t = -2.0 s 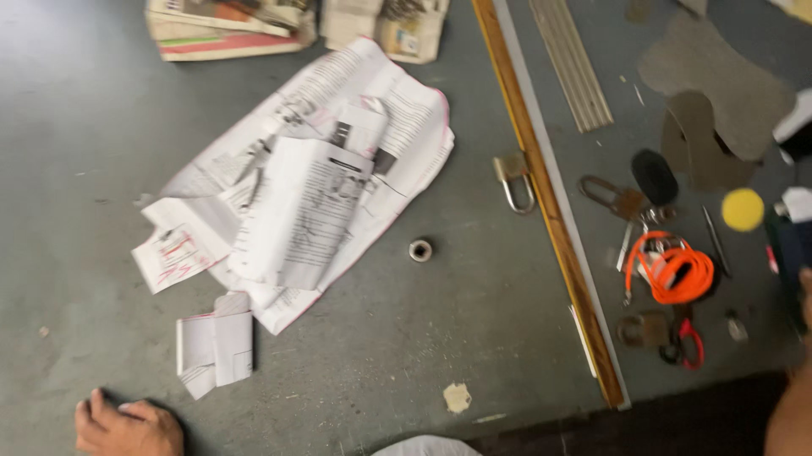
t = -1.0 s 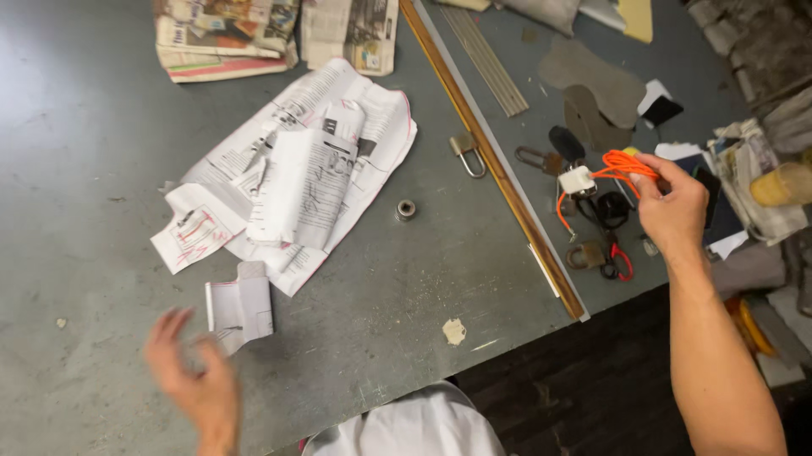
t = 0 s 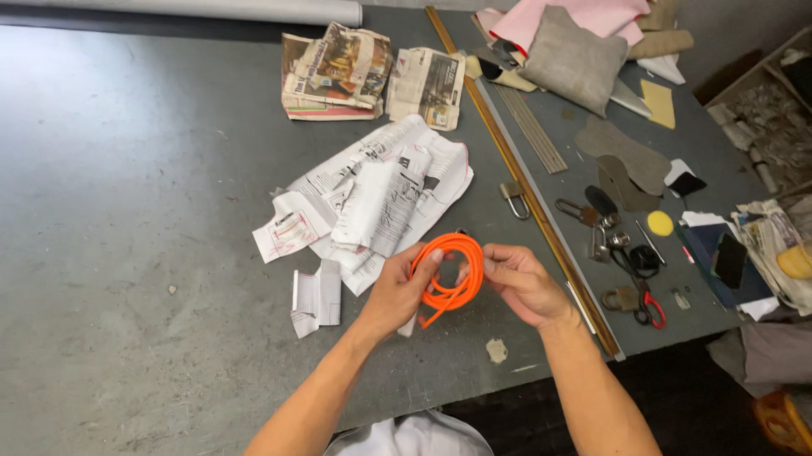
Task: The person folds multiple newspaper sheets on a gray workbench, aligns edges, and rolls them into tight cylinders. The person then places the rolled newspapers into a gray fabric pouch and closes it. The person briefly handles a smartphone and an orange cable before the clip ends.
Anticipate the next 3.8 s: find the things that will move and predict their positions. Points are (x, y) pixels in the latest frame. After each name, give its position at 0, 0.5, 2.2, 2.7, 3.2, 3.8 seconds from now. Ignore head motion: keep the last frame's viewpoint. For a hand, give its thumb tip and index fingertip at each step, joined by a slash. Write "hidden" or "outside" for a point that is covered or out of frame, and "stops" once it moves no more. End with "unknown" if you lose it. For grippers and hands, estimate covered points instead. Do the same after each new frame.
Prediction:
orange cable: (449, 270) (426, 335) (345, 176) (288, 272) (489, 331) (438, 312)
white charger adapter: (407, 326) (370, 346) hidden hidden (526, 206) (531, 195)
left hand: (440, 254)/(451, 264) (425, 315)/(431, 320) unknown
right hand: (485, 262)/(469, 268) (475, 235)/(472, 252) (634, 263)/(632, 263) (594, 246)/(606, 239) (574, 185)/(505, 158) (520, 213)/(528, 192)

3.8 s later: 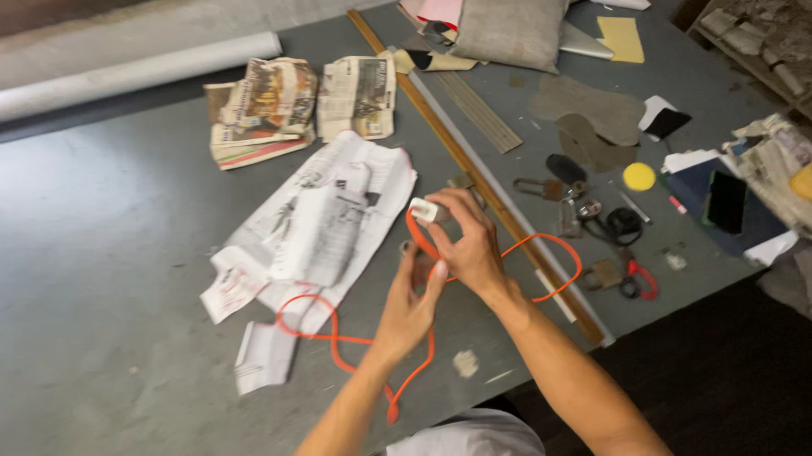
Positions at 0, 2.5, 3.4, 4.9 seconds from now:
orange cable: (381, 345) (405, 127) (459, 89) (437, 101)
white charger adapter: (425, 210) hidden (509, 162) (509, 162)
left hand: (441, 263)/(435, 252) (367, 12)/(365, 9) (497, 204)/(492, 190) (470, 232)/(478, 229)
right hand: (434, 225)/(435, 202) (480, 187)/(477, 190) (436, 46)/(430, 52) (441, 2)/(436, 5)

